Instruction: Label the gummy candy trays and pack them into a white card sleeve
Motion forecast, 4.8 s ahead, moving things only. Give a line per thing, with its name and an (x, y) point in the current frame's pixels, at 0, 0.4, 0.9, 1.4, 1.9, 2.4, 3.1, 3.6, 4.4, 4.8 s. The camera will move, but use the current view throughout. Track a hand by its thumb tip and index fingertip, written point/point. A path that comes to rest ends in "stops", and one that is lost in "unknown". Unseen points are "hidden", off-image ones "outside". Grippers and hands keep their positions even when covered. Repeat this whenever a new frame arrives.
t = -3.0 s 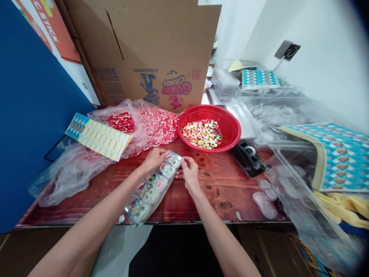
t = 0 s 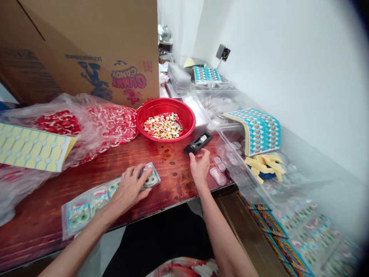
left hand: (146, 185)/(151, 170) (146, 185)/(151, 168) (146, 184)/(150, 168) (147, 184)/(150, 167) (147, 186)/(150, 167) (148, 187)/(149, 168) (147, 187)/(153, 173) (147, 187)/(155, 175) (148, 188)/(148, 170) (127, 203)/(130, 180)
right hand: (191, 154)/(197, 149) (193, 154)/(194, 149) (200, 148)/(202, 148) (202, 147)/(205, 149) (188, 160)/(193, 162) (157, 171)/(161, 170) (156, 173)/(161, 170) (155, 174)/(160, 172) (156, 176)/(151, 168) (146, 193)/(140, 177)

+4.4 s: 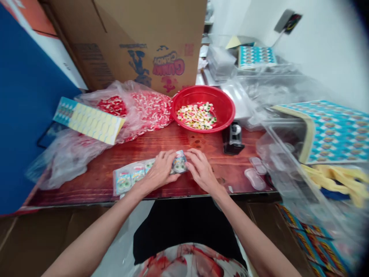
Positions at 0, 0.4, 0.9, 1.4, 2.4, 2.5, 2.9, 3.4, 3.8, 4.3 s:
long clear pack of gummy candy trays: (151, 170) (147, 172) (148, 172) (150, 164) (151, 159) (151, 159) (152, 159) (154, 158) stops
left hand: (179, 173)/(181, 156) (160, 181)/(164, 162) (147, 185)/(150, 166) (151, 175)/(153, 159) (155, 166)/(160, 156) stops
right hand: (187, 163)/(183, 155) (177, 177)/(174, 161) (176, 176)/(173, 161) (178, 165)/(175, 151) (244, 143)/(242, 144) (242, 140)/(242, 143) (242, 144)/(246, 147) (211, 156)/(214, 158) (173, 160)/(176, 165) (171, 160)/(173, 165)

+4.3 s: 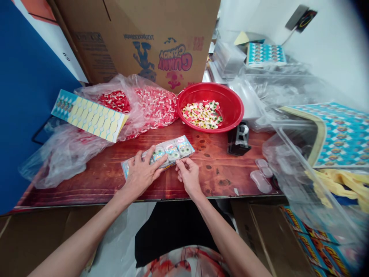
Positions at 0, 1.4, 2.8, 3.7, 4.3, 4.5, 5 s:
long clear pack of gummy candy trays: (159, 157) (158, 157) (157, 159) (163, 155) (166, 154) (168, 152) (169, 153)
left hand: (159, 169)/(165, 156) (162, 168)/(164, 155) (143, 177)/(144, 159) (157, 173)/(157, 160) stops
right hand: (177, 160)/(178, 165) (172, 165)/(171, 149) (158, 171)/(160, 151) (248, 141)/(247, 142) (247, 152)/(250, 155) (231, 152)/(236, 156) (167, 169)/(170, 175)

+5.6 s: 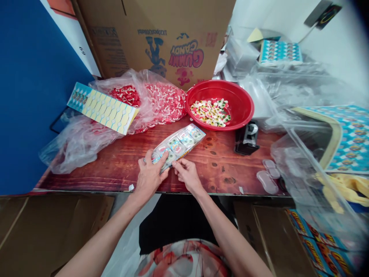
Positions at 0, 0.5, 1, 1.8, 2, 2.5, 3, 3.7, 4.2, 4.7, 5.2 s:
long clear pack of gummy candy trays: (175, 148) (175, 148) (176, 150) (176, 148) (175, 148) (182, 144) stops
left hand: (165, 168)/(166, 153) (167, 168)/(166, 152) (153, 160)/(154, 151) (184, 173)/(176, 177) (186, 173)/(177, 176) (198, 167)/(188, 172) (201, 166)/(189, 171) (200, 166)/(189, 171) (200, 166)/(189, 171) (199, 165)/(189, 171) (170, 136)/(166, 135)
right hand: (173, 162)/(175, 168) (174, 162)/(177, 167) (166, 171)/(172, 157) (193, 168)/(188, 157) (218, 157)/(213, 151) (257, 140)/(257, 142) (245, 154)/(248, 158) (206, 169)/(207, 174) (203, 166)/(205, 172) (207, 167)/(207, 166) (190, 168)/(189, 154)

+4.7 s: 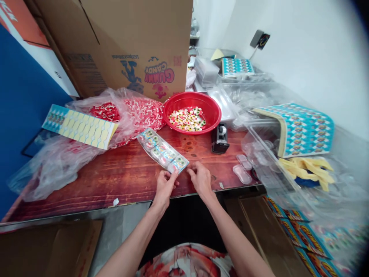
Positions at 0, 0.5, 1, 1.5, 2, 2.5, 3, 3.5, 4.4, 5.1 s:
long clear pack of gummy candy trays: (163, 152) (163, 151) (171, 162) (171, 161) (170, 159) (170, 158) (168, 158) (161, 157) stops
left hand: (179, 169)/(172, 176) (150, 145)/(148, 145) (152, 160)/(144, 154) (165, 168)/(169, 157) (167, 169)/(168, 155) (168, 169)/(166, 155) (168, 167)/(172, 154) (164, 167)/(172, 157) stops
right hand: (189, 170)/(189, 168) (173, 172)/(170, 160) (191, 168)/(186, 163) (188, 169)/(185, 161) (184, 167)/(183, 155) (183, 164)/(181, 155) (183, 165)/(180, 156) (177, 158)/(172, 150) unknown

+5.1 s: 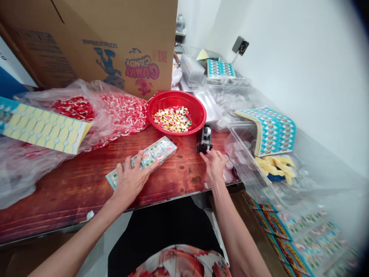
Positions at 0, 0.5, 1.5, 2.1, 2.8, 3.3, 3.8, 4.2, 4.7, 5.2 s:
left hand: (146, 171)/(158, 160) (145, 171)/(158, 161) (146, 172)/(158, 161) (147, 171)/(145, 155) (147, 171)/(143, 155) (147, 171)/(143, 155) (145, 173)/(140, 154) (135, 182)/(134, 166) (135, 182)/(135, 165) (134, 182)/(141, 172)
right hand: (209, 150)/(212, 154) (173, 161)/(176, 162) (162, 160)/(165, 164) (207, 145)/(206, 146) (210, 149)/(212, 152) (196, 155)/(201, 158) (148, 165)/(151, 166) (148, 165)/(152, 166) (137, 184)/(142, 188) (138, 183)/(144, 186)

